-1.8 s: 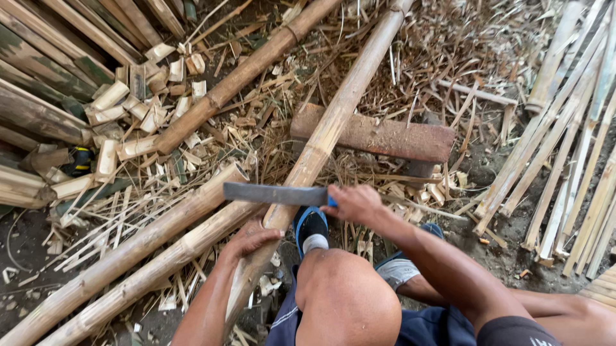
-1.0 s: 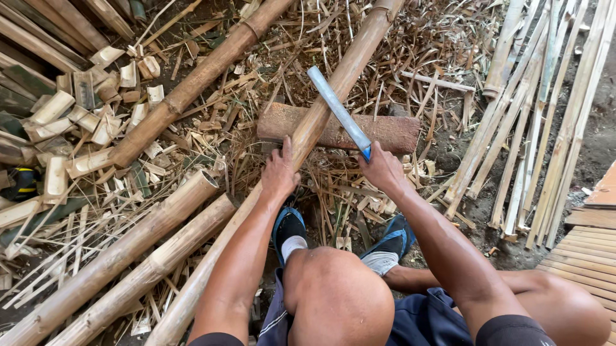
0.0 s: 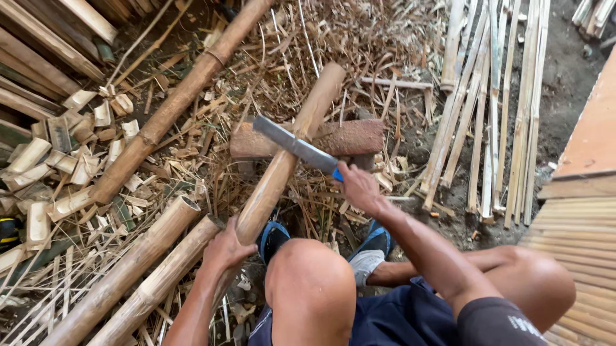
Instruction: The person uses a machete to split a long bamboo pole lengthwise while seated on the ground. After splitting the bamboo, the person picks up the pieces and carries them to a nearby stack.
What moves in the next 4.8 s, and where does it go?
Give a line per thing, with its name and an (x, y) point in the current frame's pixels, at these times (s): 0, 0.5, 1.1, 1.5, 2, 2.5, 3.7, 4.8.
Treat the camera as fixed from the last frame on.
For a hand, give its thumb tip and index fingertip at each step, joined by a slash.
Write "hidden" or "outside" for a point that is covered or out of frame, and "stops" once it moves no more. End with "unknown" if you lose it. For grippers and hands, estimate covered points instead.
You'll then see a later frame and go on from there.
machete with blue handle: (303, 151) (268, 172) (273, 174) (306, 127) (315, 106) (285, 149) (305, 128) (274, 167)
pale tan bamboo pole: (234, 250) (229, 250) (235, 265) (234, 269) (235, 267) (237, 256) (234, 255) (231, 246)
left hand: (259, 249)/(237, 213) (259, 249)/(235, 223) (262, 255)/(235, 232) (261, 258)/(235, 233) (262, 257)/(235, 232) (263, 247)/(237, 222) (259, 250)/(237, 219) (258, 236)/(232, 218)
right hand: (334, 178)/(342, 172) (304, 189)/(316, 174) (302, 199)/(317, 190) (331, 158)/(346, 161) (337, 130)/(352, 137) (313, 174)/(330, 168) (332, 163)/(346, 160) (310, 178)/(319, 171)

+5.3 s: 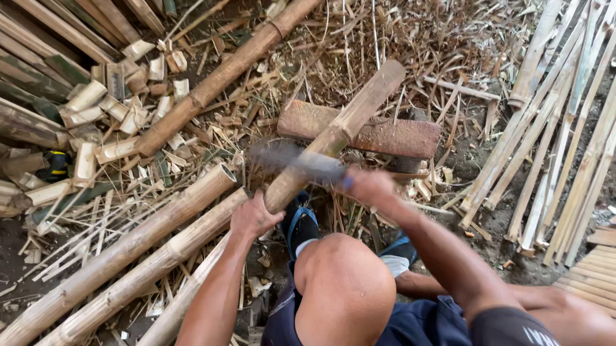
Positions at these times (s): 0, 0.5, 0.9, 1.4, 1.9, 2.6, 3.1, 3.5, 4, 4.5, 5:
machete with blue handle: (306, 163) (356, 119) (371, 114) (362, 121) (355, 123) (311, 193) (307, 185) (332, 135) (375, 104) (297, 190) (300, 184)
pale tan bamboo pole: (255, 219) (266, 224) (263, 226) (259, 220) (259, 217) (270, 227) (267, 223) stops
left hand: (283, 215)/(261, 188) (293, 226)/(271, 193) (292, 221)/(269, 194) (288, 215)/(267, 188) (289, 219)/(266, 193) (295, 220)/(277, 200) (296, 219)/(273, 197) (293, 218)/(274, 202) (292, 220)/(277, 191) (294, 215)/(273, 196) (294, 218)/(273, 197)
right hand: (341, 180)/(358, 174) (367, 155)/(384, 162) (382, 150)/(394, 161) (377, 156)/(392, 164) (371, 160)/(387, 165) (344, 212)/(361, 206) (343, 198)/(361, 190) (358, 172)/(371, 170) (386, 141)/(398, 152) (332, 211)/(349, 201) (334, 206)/(352, 194)

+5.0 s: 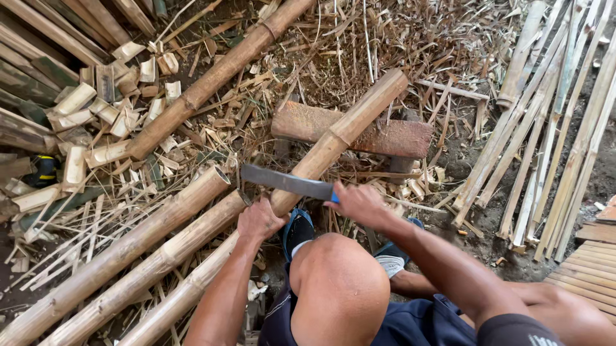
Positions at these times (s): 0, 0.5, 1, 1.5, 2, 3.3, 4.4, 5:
machete with blue handle: (294, 184) (291, 174) (281, 184) (359, 100) (337, 125) (372, 107) (258, 180) (232, 174)
pale tan bamboo pole: (260, 223) (254, 217) (253, 216) (264, 220) (258, 228) (251, 229) (43, 320) (38, 324)
left hand: (289, 218)/(266, 198) (283, 217)/(265, 200) (282, 217)/(265, 211) (295, 219)/(275, 183) (285, 231)/(266, 204) (291, 219)/(275, 181) (193, 249)/(166, 218) (196, 192)/(177, 184)
right hand: (328, 205)/(345, 192) (327, 190)/(346, 185) (321, 198)/(337, 187) (367, 136)/(384, 142) (358, 154)/(373, 158) (389, 144)/(400, 146) (296, 207)/(305, 190) (267, 199)/(279, 187)

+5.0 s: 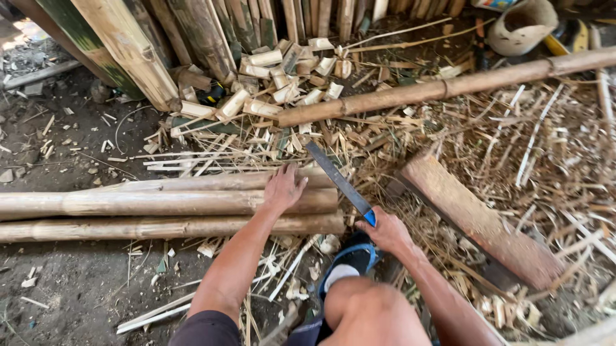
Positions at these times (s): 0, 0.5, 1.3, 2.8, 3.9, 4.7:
machete with blue handle: (343, 185) (337, 162) (388, 195) (437, 217) (415, 236) (471, 232)
pale tan bamboo pole: (149, 203) (224, 164) stops
orange-brown bamboo pole: (424, 92) (427, 94) (495, 164) (523, 186) (542, 203) (524, 205)
left hand: (305, 181)/(293, 164) (296, 131)/(277, 122) (347, 238)/(341, 209) (366, 244)/(365, 210) (385, 277)/(375, 256) (386, 298)/(373, 270)
right hand: (358, 224)/(373, 220) (345, 201)/(360, 203) (391, 246)/(408, 244) (432, 265)/(448, 262) (427, 277)/(436, 285) (480, 268)/(480, 283)

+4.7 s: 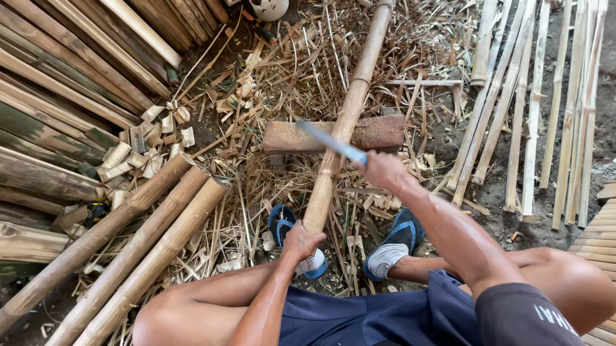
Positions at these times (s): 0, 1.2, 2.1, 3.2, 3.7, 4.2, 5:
machete with blue handle: (335, 144) (362, 117) (319, 170) (302, 215) (305, 214) (320, 174) (300, 214)
right hand: (358, 162)/(371, 170) (372, 152)/(385, 162) (345, 193)/(361, 190) (341, 215)/(355, 207) (340, 224)/(357, 212) (356, 189)/(367, 184) (336, 219)/(350, 211)

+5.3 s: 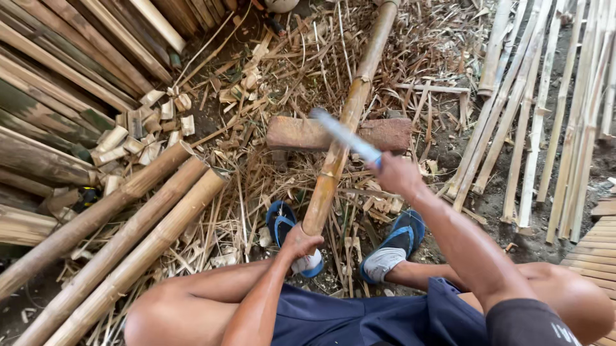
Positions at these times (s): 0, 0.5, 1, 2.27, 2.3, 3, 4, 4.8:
machete with blue handle: (348, 137) (324, 160) (346, 141) (313, 214) (320, 196) (371, 134) (336, 171) (336, 164)
right hand: (368, 164)/(385, 171) (347, 183)/(365, 185) (364, 168)/(379, 176) (356, 213)/(369, 207) (360, 212)/(371, 206) (387, 156)/(403, 167) (362, 194)/(377, 191) (365, 189)/(380, 191)

